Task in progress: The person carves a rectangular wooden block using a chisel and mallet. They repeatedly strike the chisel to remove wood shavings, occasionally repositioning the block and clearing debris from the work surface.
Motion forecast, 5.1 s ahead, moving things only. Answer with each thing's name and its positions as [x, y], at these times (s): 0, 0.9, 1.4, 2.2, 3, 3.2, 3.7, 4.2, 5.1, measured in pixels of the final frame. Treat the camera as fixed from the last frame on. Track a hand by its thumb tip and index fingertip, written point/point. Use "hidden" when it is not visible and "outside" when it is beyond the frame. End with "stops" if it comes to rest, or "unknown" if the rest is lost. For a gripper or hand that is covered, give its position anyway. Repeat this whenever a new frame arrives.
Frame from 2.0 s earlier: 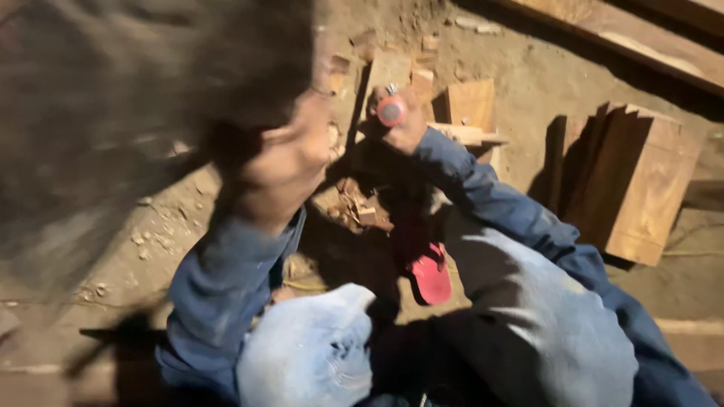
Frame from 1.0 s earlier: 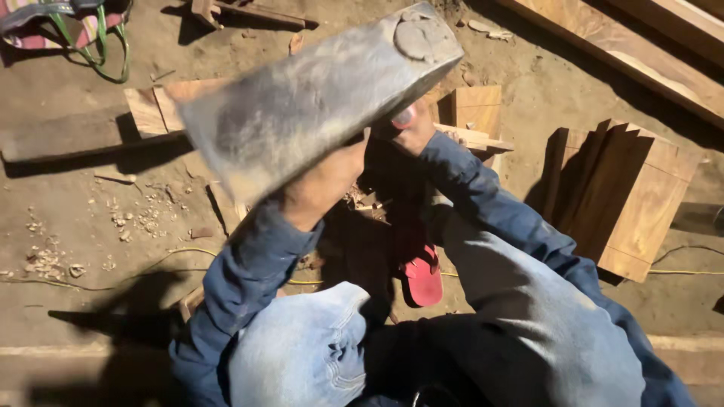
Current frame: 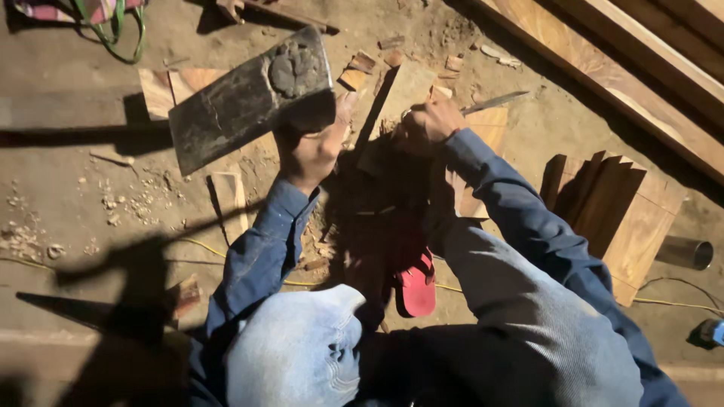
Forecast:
steel adze with wooden handle: [258, 99] [270, 105] [264, 105] [233, 94] [274, 64] [298, 52] [360, 0] outside [254, 88]
chisel with red-capped handle: [469, 109] [462, 52] [455, 66] [437, 74] [422, 93] [422, 93] [416, 102] [420, 105] [405, 88]
left hand: [349, 102]/[349, 97] [361, 121]/[364, 107] [357, 118]/[360, 104] [352, 132]/[355, 121] [244, 18]/outside [366, 101]/[371, 67] outside [341, 24]/[368, 11] [344, 99]/[344, 88]
right hand: [405, 127]/[411, 119] [458, 47]/[458, 28] [420, 51]/[442, 59] [397, 75]/[416, 81] [383, 102]/[406, 106] [388, 105]/[400, 101] [383, 110]/[407, 107] [386, 116]/[404, 114] [376, 91]/[393, 94]

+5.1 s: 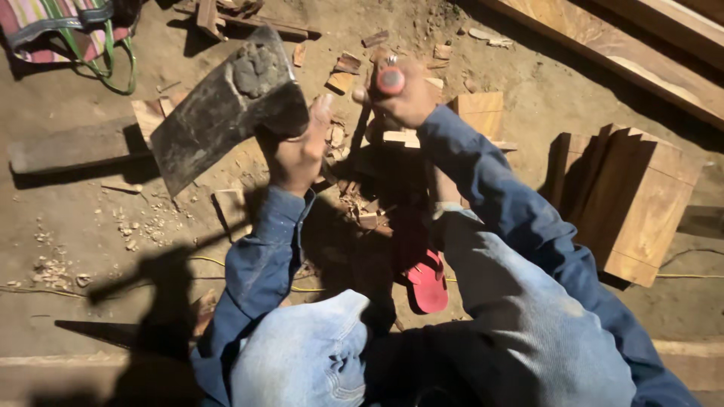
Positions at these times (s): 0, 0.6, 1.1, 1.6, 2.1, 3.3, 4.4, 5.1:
steel adze with wooden handle: [232, 107] [238, 109] [229, 107] [240, 114] [154, 27] [272, 17] [331, 91] [256, 125]
chisel with red-capped handle: [390, 84] [427, 52] [415, 55] [419, 61] [406, 71] [401, 99] hidden [403, 70]
left hand: [323, 106]/[323, 94] [331, 110]/[317, 96] [327, 109]/[327, 99] [339, 118]/[331, 105] [288, 91]/[280, 62] [119, 11]/outside [369, 141]/[358, 130] [347, 132]/[352, 112]
right hand: [360, 90]/[379, 91] [388, 43]/[410, 52] [371, 50]/[394, 67] [376, 59]/[399, 70] [369, 82]/[389, 85] [374, 113]/[391, 102] [377, 124]/[372, 89] [369, 77]/[393, 87]

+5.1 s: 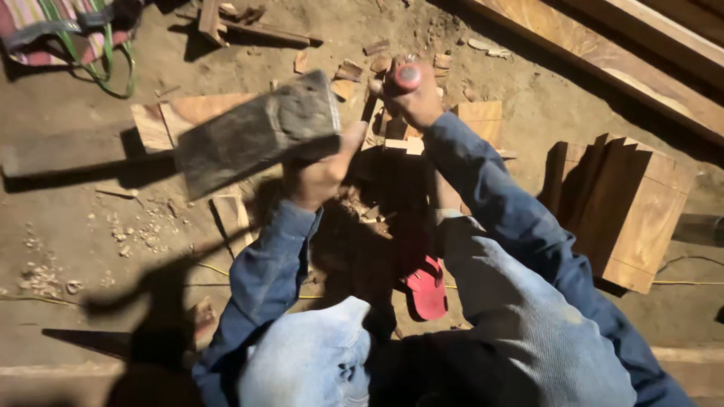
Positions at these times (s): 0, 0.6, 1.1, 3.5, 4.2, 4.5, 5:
steel adze with wooden handle: [262, 133] [235, 142] [234, 143] [338, 97] [364, 98] [330, 97] [342, 106]
chisel with red-capped handle: [406, 79] [429, 57] [422, 62] [406, 113] [411, 117] [414, 118] [448, 55]
left hand: [353, 140]/[359, 120] [334, 132]/[329, 128] [332, 135]/[330, 143] [370, 125]/[357, 112] [364, 146]/[351, 140] [369, 124]/[366, 116] [370, 144]/[366, 128]
right hand: [373, 86]/[396, 96] [392, 47]/[415, 60] [381, 55]/[400, 70] [376, 128]/[386, 116] [379, 123]/[383, 95] [381, 128]/[386, 108] [433, 42]/[438, 36]

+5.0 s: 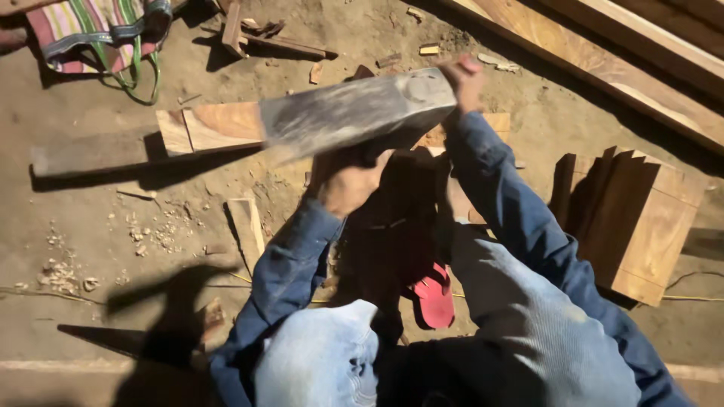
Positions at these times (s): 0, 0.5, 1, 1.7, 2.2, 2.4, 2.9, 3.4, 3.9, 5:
steel adze with wooden handle: [360, 113] [289, 129] [289, 131] [285, 135] [281, 132] [277, 132] [248, 134] [242, 136] [246, 136] [263, 115]
chisel with red-capped handle: [462, 68] [486, 101] [507, 129] [500, 126] [515, 124] [515, 124] [451, 52] [435, 83] [429, 86] [407, 106]
rectangular wooden block being carved: [459, 158] [441, 156] [441, 151] [441, 150] [439, 144] [440, 144] [437, 153] stops
left hand: [386, 150]/[382, 134] [352, 138]/[360, 117] [351, 140]/[359, 117] [350, 146]/[355, 124] [348, 142]/[359, 122] [345, 143]/[357, 123] [338, 134]/[335, 121] [332, 136]/[332, 121] [338, 135]/[332, 122] [247, 89]/[228, 63]
right hand: [447, 56]/[452, 50] [441, 130]/[444, 112] [439, 140]/[443, 116] [433, 133]/[439, 106] [430, 146]/[438, 137] [432, 155]/[438, 142] [442, 70]/[451, 32] [403, 82]/[421, 86] [393, 82]/[416, 89] [370, 115]/[389, 104]

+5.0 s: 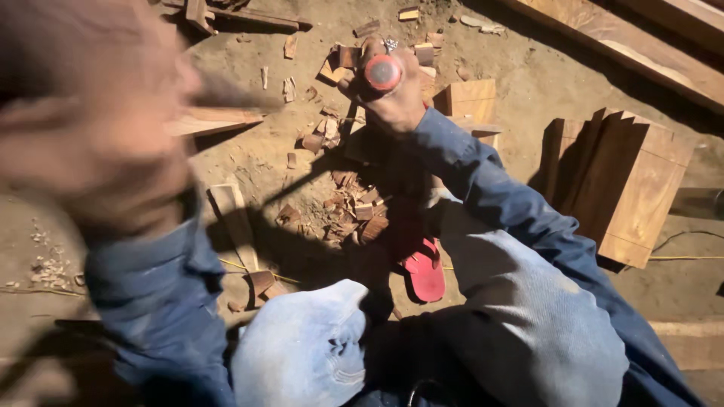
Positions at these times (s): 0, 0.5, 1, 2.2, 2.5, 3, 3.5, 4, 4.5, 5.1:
steel adze with wooden handle: [221, 93] [136, 74] [220, 113] [216, 135] [216, 134] [220, 132] [229, 129] [323, 74] [328, 96] [319, 112]
chisel with red-capped handle: [382, 75] [381, 86] [437, 37] [399, 47] [421, 45] [396, 51] [389, 70] [393, 90] [387, 102] [381, 124]
left hand: [199, 66]/[172, 37] [300, 108]/[279, 96] [322, 115]/[320, 97] [314, 117]/[312, 101] [313, 119]/[313, 99] [317, 119]/[315, 103] [322, 116]/[320, 107] [331, 115]/[318, 108] [324, 122]/[318, 104] [335, 142]/[323, 138]
right hand: [345, 87]/[363, 74] [348, 97]/[365, 91] [387, 48]/[404, 52] [357, 47]/[378, 56] [380, 39]/[389, 47] [355, 53]/[379, 52] [348, 77]/[369, 74] [361, 77]/[348, 63] [356, 101]/[354, 77] [359, 120]/[362, 109]

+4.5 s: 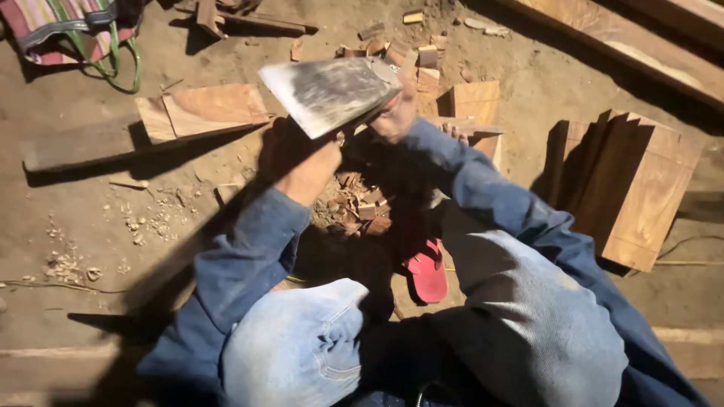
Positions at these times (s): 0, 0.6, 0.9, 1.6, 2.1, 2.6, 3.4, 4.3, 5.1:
steel adze with wooden handle: [331, 96] [323, 112] [234, 127] [216, 121] [210, 122] [215, 124] [233, 117] [314, 68] [288, 69]
chisel with red-capped handle: [390, 103] [386, 125] [423, 18] [413, 37] [407, 39] [420, 42] [398, 50] [394, 82] [399, 69]
left hand: [327, 122]/[322, 104] [339, 142]/[327, 137] [324, 113]/[321, 108] [309, 107]/[278, 83] [299, 112]/[277, 99] [310, 108]/[308, 116] [317, 122]/[315, 114] [307, 95]/[297, 85] [332, 112]/[335, 89]
right hand: [360, 101]/[358, 78] [363, 121]/[367, 110] [415, 36]/[414, 17] [377, 32]/[391, 39] [362, 29]/[373, 34] [382, 32]/[391, 42] [358, 51]/[376, 54] [354, 78]/[359, 68] [372, 69]/[387, 42]

